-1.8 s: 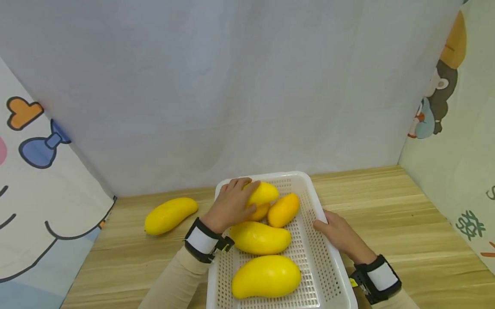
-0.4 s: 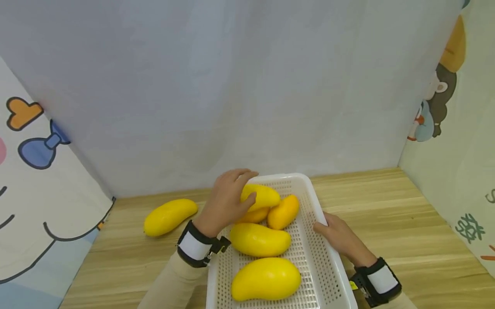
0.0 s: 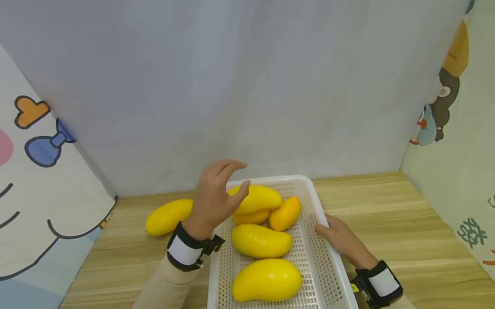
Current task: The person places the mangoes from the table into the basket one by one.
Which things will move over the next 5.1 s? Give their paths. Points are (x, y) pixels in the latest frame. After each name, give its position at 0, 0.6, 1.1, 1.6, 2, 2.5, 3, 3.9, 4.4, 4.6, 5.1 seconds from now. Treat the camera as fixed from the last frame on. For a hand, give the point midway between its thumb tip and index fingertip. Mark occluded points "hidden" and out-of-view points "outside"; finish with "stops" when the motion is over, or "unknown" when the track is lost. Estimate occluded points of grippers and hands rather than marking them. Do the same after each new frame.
left hand: (245, 174) (230, 172) (220, 176) (212, 181) (208, 187) (204, 194) (200, 199) (194, 198) (190, 195) (189, 195) (185, 195)

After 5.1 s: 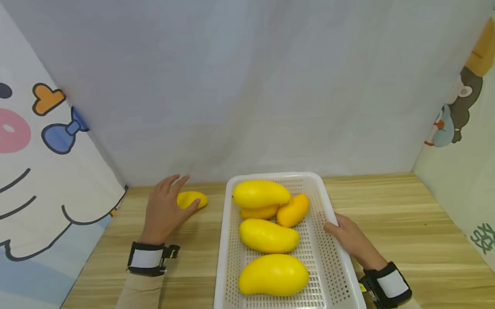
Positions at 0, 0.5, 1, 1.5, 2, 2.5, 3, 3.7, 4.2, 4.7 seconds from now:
large yellow mango: (183, 206) (183, 206) (183, 206) (183, 206) (183, 207) (183, 207) (181, 199) (180, 189) (180, 186) (185, 184)
left hand: (194, 188) (190, 192) (189, 197) (189, 200) (187, 201) (187, 199) (184, 192) (182, 184) (183, 182) (188, 182)

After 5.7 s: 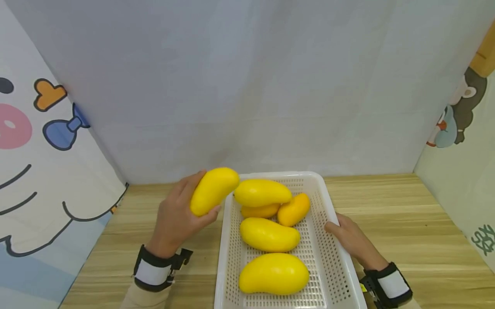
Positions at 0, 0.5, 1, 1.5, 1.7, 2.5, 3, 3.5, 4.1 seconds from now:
large yellow mango: (212, 192) (227, 200) (242, 209) (259, 220) (259, 220) (282, 224) (304, 238) (311, 254) (316, 272)
left hand: (210, 189) (223, 196) (236, 205) (254, 215) (254, 215) (274, 220) (296, 233) (304, 247) (312, 264)

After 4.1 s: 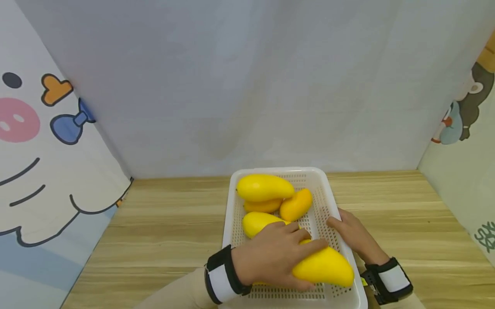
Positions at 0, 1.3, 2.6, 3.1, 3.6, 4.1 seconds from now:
large yellow mango: (318, 266) (320, 284) (319, 290) stops
left hand: (313, 259) (315, 277) (316, 282) stops

